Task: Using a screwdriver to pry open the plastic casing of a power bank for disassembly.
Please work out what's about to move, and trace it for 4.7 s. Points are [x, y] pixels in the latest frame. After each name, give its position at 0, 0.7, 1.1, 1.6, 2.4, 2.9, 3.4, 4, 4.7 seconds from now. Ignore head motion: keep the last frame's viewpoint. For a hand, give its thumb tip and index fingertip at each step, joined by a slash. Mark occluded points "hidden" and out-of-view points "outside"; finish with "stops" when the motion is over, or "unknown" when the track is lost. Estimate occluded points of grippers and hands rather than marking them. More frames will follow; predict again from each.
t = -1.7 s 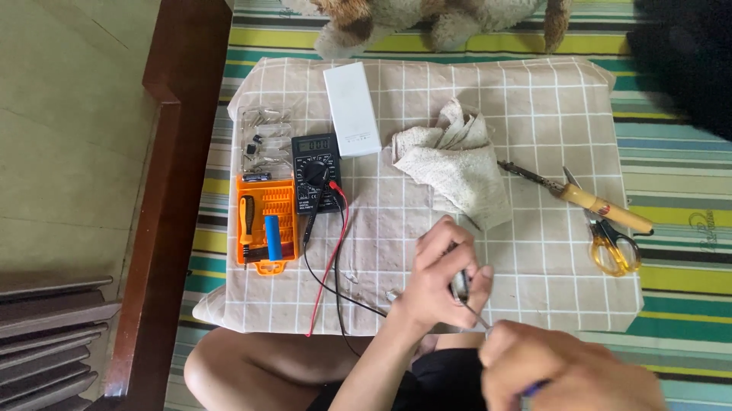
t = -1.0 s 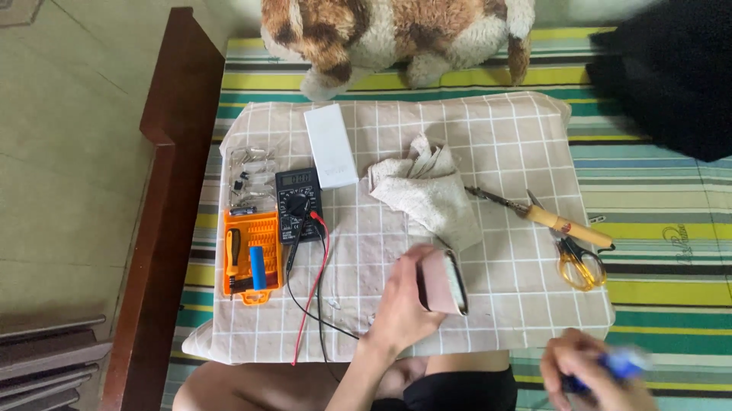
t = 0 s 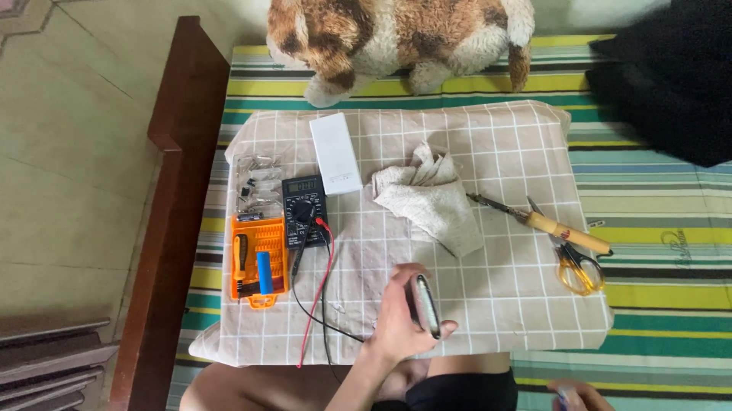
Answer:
pink metallic power bank: [423, 306] [421, 326] [406, 326] [407, 323] [412, 321] [399, 317] [393, 312] [393, 308] [402, 305]
blue and grey screwdriver: [564, 401] outside outside [527, 389] [513, 391] [518, 350] [454, 347] [426, 354] [430, 378]
left hand: [454, 328]/[421, 270] [461, 322]/[423, 310] [438, 315]/[400, 309] [439, 314]/[400, 300] [443, 312]/[404, 303] [433, 307]/[388, 295] [426, 305]/[381, 289] [427, 301]/[384, 286] [441, 317]/[422, 311]
right hand: [560, 381]/[548, 381] outside outside outside [542, 403]/outside [573, 341]/[545, 374] [483, 355]/[479, 385] [444, 359]/[437, 386] [445, 393]/[439, 394]

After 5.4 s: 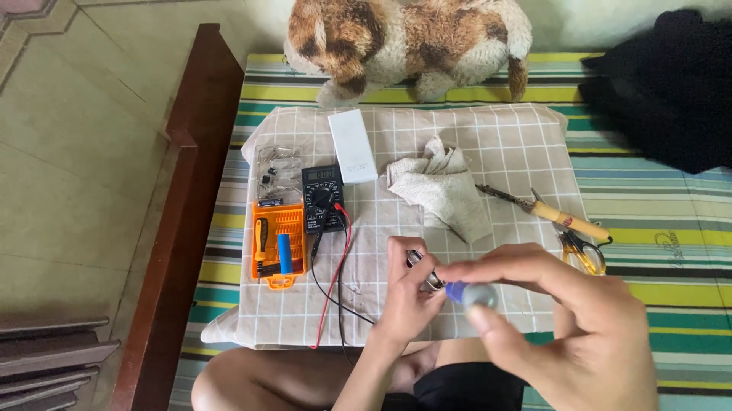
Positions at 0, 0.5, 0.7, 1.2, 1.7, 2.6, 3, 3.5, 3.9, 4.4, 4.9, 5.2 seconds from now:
blue and grey screwdriver: [460, 292] [464, 287] [463, 284] [497, 283] [483, 285] [476, 278] [478, 279] [473, 277] [472, 279] [464, 281] [470, 282] [465, 271]
left hand: [460, 278]/[435, 276] [460, 277]/[439, 274] [462, 283]/[444, 271] [458, 273]/[441, 273] [459, 277]/[437, 271] [462, 277]/[440, 270] [458, 271]/[440, 271] [457, 274]/[441, 267] [462, 282]/[442, 261] [461, 279]/[442, 261] [460, 280]/[441, 263] [460, 279]/[440, 257]
right hand: [473, 308]/[457, 278] [466, 302]/[483, 255] [476, 292]/[449, 266] [474, 282]/[500, 209] [460, 272]/[483, 271] [476, 289]/[463, 259] [490, 276]/[481, 276] [482, 281]/[472, 270] [491, 274]/[467, 286] [468, 305]/[452, 265] [479, 288]/[448, 269] [479, 283]/[462, 255]

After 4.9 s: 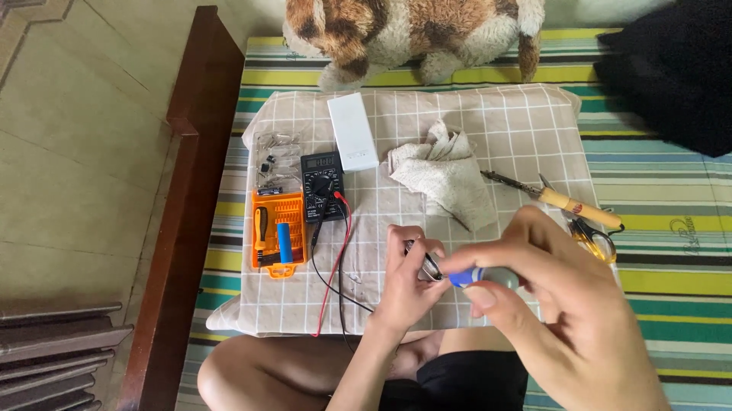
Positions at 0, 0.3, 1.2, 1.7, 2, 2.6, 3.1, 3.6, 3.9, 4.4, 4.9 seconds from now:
blue and grey screwdriver: [465, 277] [461, 266] [472, 277] [482, 273] [479, 280] [466, 274] [465, 269] [453, 285] [448, 281] [447, 278] [456, 283]
left hand: [461, 271]/[441, 253] [461, 270]/[441, 246] [455, 260]/[442, 252] [458, 277]/[441, 251] [457, 262]/[441, 253] [462, 266]/[441, 254] [462, 272]/[439, 251] [458, 270]/[436, 254] [436, 267]/[416, 237] [452, 262]/[414, 225] [444, 261]/[415, 232]
right hand: [475, 285]/[443, 262] [474, 278]/[458, 248] [491, 277]/[472, 286] [496, 277]/[477, 273] [485, 296]/[487, 235] [480, 285]/[471, 246] [477, 284]/[479, 217] [465, 259]/[451, 255] [472, 269]/[444, 230] [457, 287]/[441, 257] [466, 281]/[458, 260]

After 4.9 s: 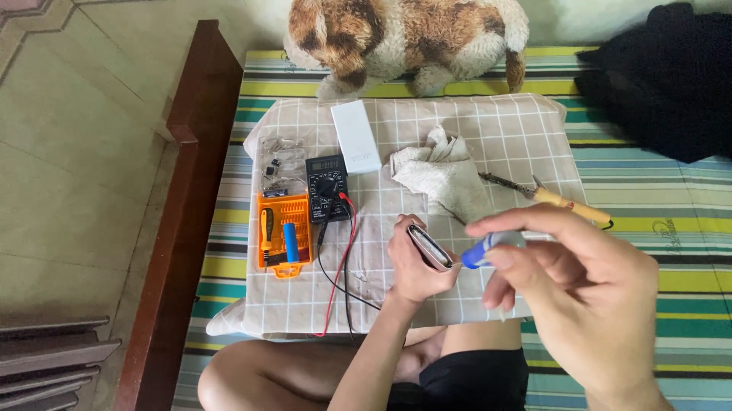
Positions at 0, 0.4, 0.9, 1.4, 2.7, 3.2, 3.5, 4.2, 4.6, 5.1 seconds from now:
left hand: [451, 255]/[422, 227] [445, 255]/[421, 234] [448, 256]/[422, 241] [446, 255]/[422, 230] [447, 254]/[419, 231] [446, 254]/[421, 240] [452, 258]/[421, 234] [451, 255]/[425, 241] [455, 252]/[424, 244] [453, 256]/[422, 234]
right hand: [489, 250]/[479, 234] [477, 258]/[488, 216] [487, 268]/[482, 233] [479, 260]/[484, 230] [491, 250]/[498, 209] [485, 266]/[481, 224] [525, 232]/[488, 228] [478, 265]/[478, 230] [503, 241]/[477, 232] [512, 241]/[478, 224]

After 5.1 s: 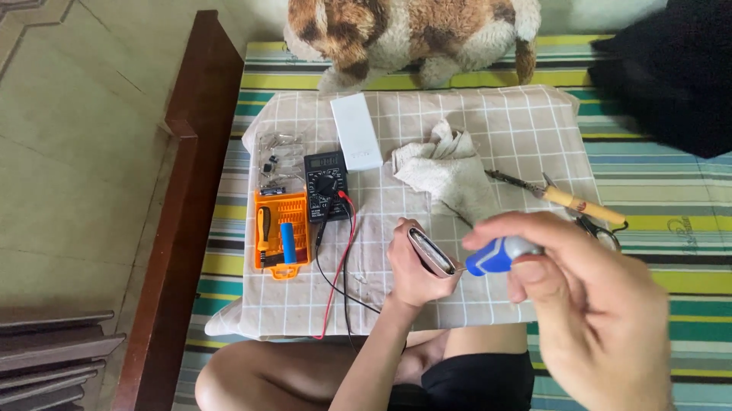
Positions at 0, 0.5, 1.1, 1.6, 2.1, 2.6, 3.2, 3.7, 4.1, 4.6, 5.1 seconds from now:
blue and grey screwdriver: [488, 258] [497, 258] [501, 275] [512, 276] [522, 269] [507, 259] [508, 272] [516, 278] [525, 262] [528, 256] [520, 255]
right hand: [522, 255]/[483, 232] [508, 257]/[483, 213] [511, 277]/[503, 251] [501, 269]/[498, 253] [545, 248]/[514, 257] [528, 249]/[492, 241] [475, 268]/[511, 254] [526, 287]/[507, 261] [568, 256]/[522, 237] [557, 252]/[523, 232] [557, 259]/[513, 214]

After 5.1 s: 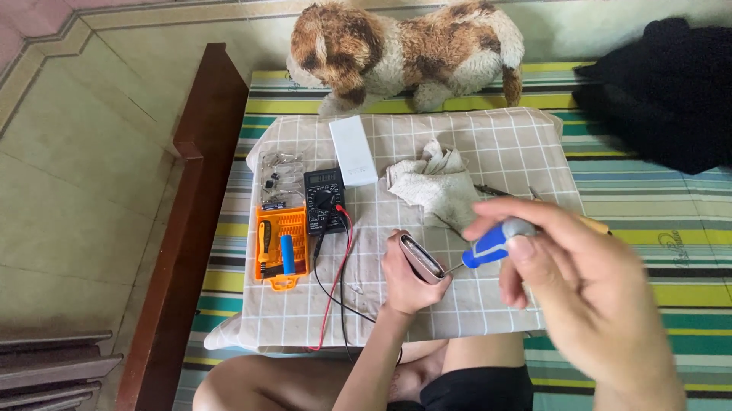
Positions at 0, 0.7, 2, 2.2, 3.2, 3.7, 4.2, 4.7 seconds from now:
blue and grey screwdriver: [486, 247] [487, 252] [489, 241] [492, 233] [512, 253] [520, 261] [513, 254] [493, 243]
right hand: [516, 249]/[480, 211] [512, 238]/[481, 249] [503, 228]/[504, 218] [512, 228]/[515, 195] [535, 240]/[519, 224] [551, 267]/[537, 256] [552, 241]/[513, 246] [529, 232]/[487, 230]

